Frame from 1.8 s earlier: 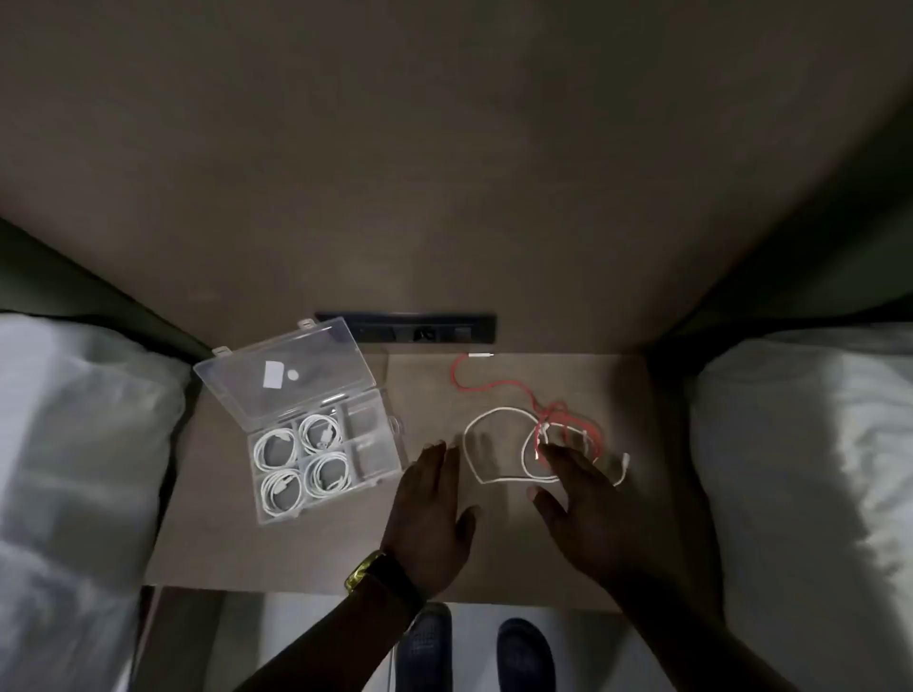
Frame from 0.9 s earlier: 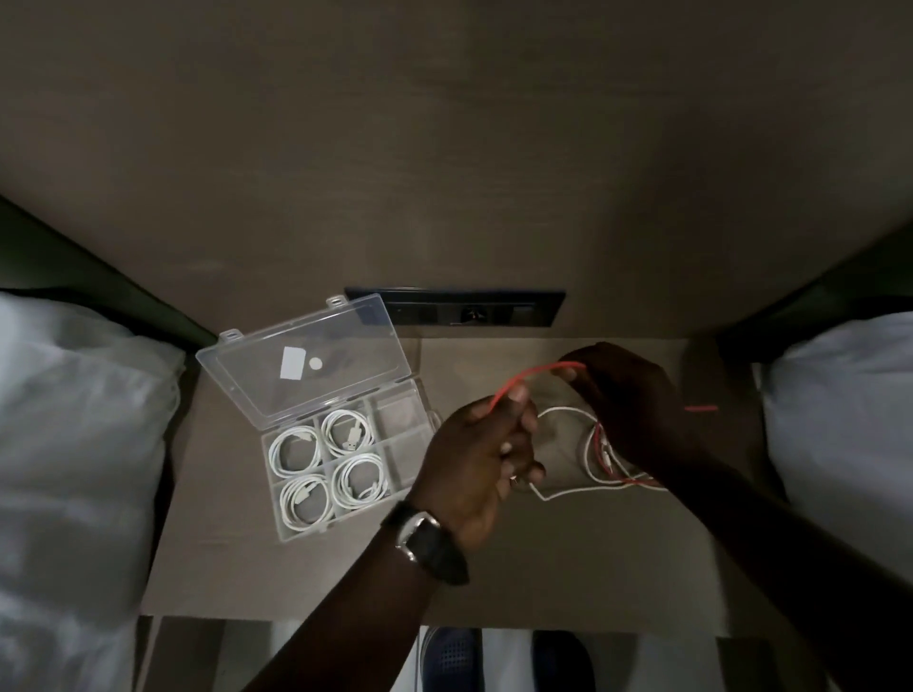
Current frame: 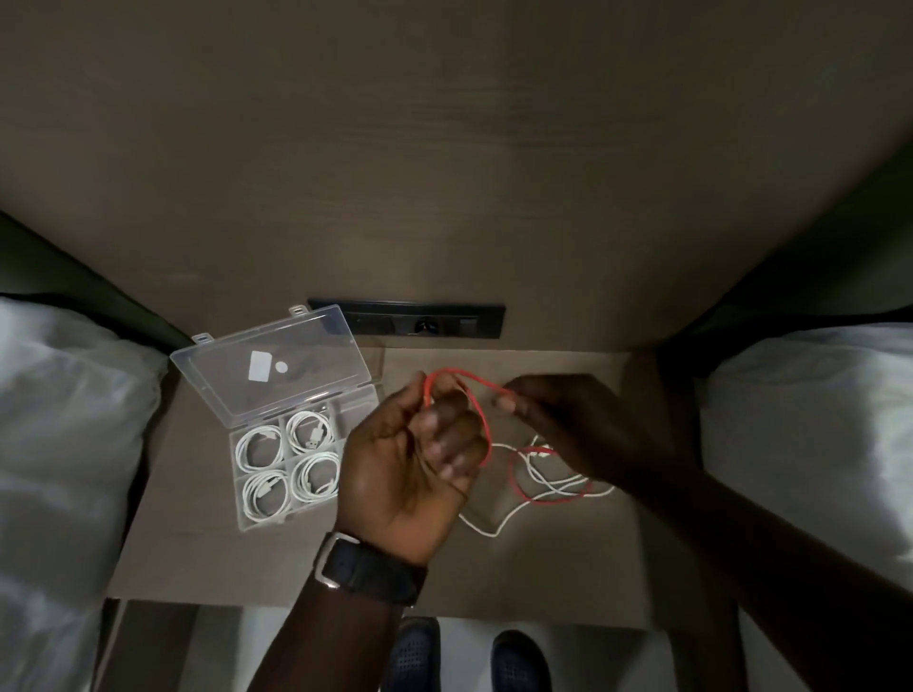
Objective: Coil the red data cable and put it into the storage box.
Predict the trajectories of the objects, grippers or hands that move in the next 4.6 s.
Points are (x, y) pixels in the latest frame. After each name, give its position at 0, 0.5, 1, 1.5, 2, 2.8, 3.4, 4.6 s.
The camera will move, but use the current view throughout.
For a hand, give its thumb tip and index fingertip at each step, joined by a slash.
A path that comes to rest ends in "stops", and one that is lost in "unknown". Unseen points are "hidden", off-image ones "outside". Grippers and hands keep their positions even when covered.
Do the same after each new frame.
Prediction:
red data cable: (485, 392) (493, 422) (466, 451) (431, 438) (469, 453) (399, 488) (359, 488) (330, 465)
left hand: (428, 377)/(452, 386) (475, 405)/(518, 444) (450, 395)/(463, 413) (398, 390)/(417, 382) (427, 406)/(462, 422) (394, 450)/(417, 456) (378, 493)/(399, 487) (354, 482)/(342, 442)
right hand: (501, 397)/(505, 414) (501, 385)/(521, 376) (555, 461)/(536, 468) (502, 527)/(492, 519) (488, 456)/(479, 475) (431, 474)/(445, 466) (395, 515)/(387, 501) (375, 458)/(375, 447)

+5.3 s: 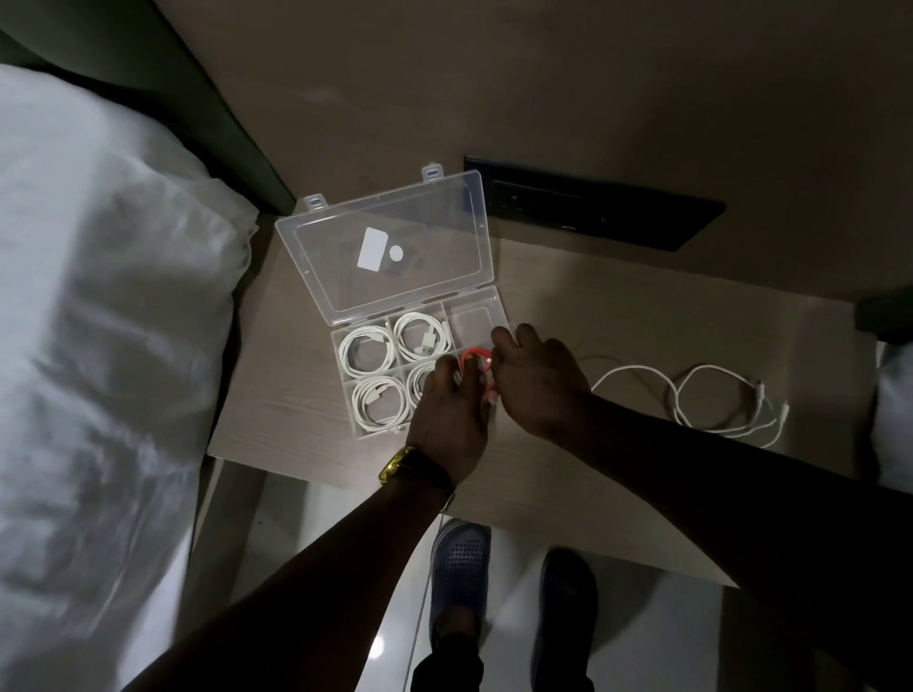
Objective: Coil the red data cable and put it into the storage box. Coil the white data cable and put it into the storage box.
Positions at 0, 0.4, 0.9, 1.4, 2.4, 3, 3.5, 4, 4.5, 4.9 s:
white data cable: (699, 402) (699, 402) (699, 402) (699, 402) (707, 409) (712, 417) (706, 418) (606, 416) (609, 403) (626, 473)
left hand: (487, 395)/(479, 360) (487, 393)/(479, 356) (489, 392)/(474, 357) (510, 398)/(500, 367) (824, 436)/(846, 387) (806, 349)/(853, 347) (805, 424)/(853, 466) (700, 368)/(713, 380) (697, 380)/(741, 400) (701, 465)/(720, 518)
right hand: (506, 378)/(506, 367) (497, 383)/(501, 371) (507, 413)/(508, 373) (628, 407)/(619, 382) (823, 438)/(806, 426) (808, 468)/(808, 501) (876, 399)/(869, 399) (732, 529)/(723, 529) (742, 449)/(740, 478) (772, 491)/(776, 475)

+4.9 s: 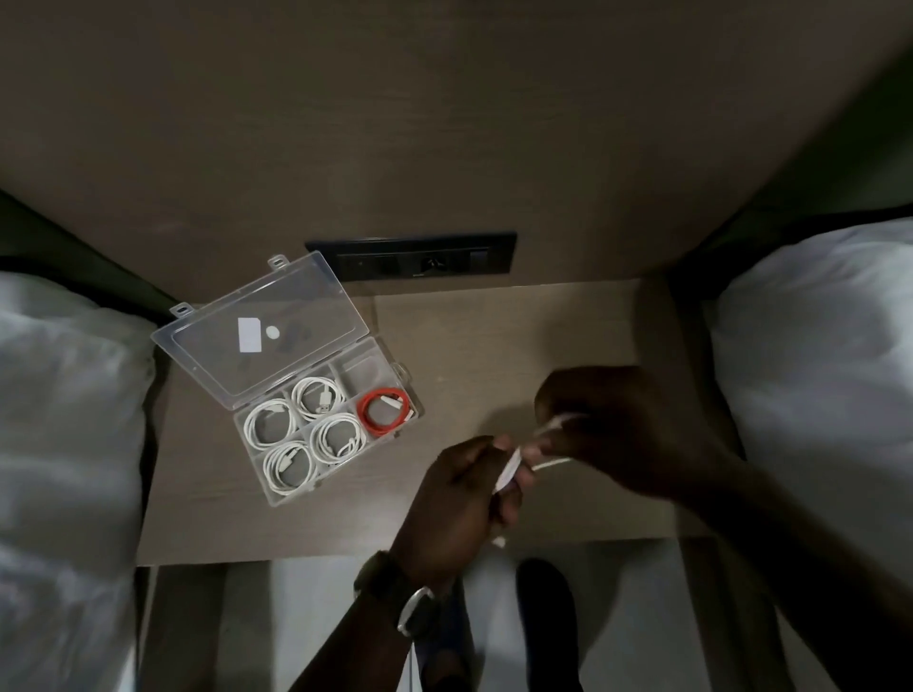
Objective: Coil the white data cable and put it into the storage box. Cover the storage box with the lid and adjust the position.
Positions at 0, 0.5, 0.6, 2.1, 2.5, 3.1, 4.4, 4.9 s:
white data cable: (512, 465) (478, 444) (499, 470) (381, 453) (352, 362) (363, 371) (363, 379) (363, 379)
clear plastic storage box with hinged lid: (308, 395) (308, 395) (308, 395) (308, 395) (308, 395) (308, 395) (309, 400) (319, 431)
left hand: (505, 437)/(528, 474) (479, 435)/(482, 451) (487, 455)/(508, 489) (361, 449)/(377, 453) (321, 379)/(325, 350) (339, 387)/(345, 373) (246, 405)/(240, 378) (268, 468)/(269, 450)
right hand: (526, 440)/(536, 428) (482, 538)/(468, 504) (523, 449)/(524, 441) (384, 463)/(373, 440) (341, 352)/(344, 343) (357, 355)/(358, 351) (353, 329)/(348, 316) (366, 406)/(365, 384)

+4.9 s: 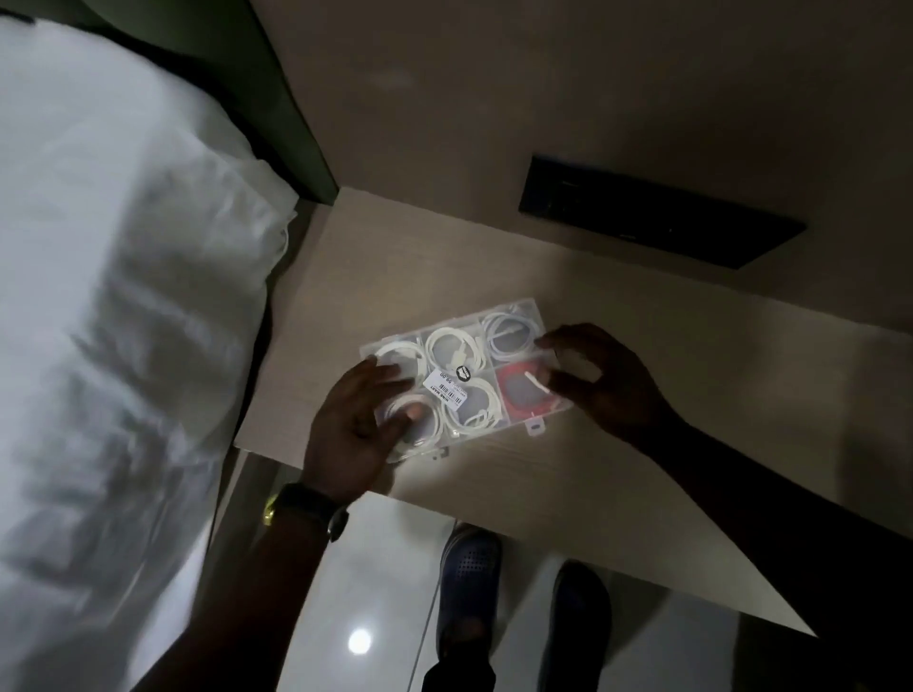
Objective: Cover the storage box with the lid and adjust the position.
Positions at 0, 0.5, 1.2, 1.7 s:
red data cable: (528, 388) (528, 388) (600, 363) (652, 337)
white data cable: (511, 334) (511, 334) (601, 306) (662, 284)
clear plastic storage box with hinged lid: (459, 377) (463, 375) (544, 333) (599, 300)
left hand: (415, 404)/(413, 382) (447, 443)/(424, 387) (501, 393)/(503, 326) (541, 340)/(564, 278)
right hand: (539, 373)/(537, 345) (534, 419)/(532, 366) (592, 400)/(609, 346) (639, 367)/(659, 327)

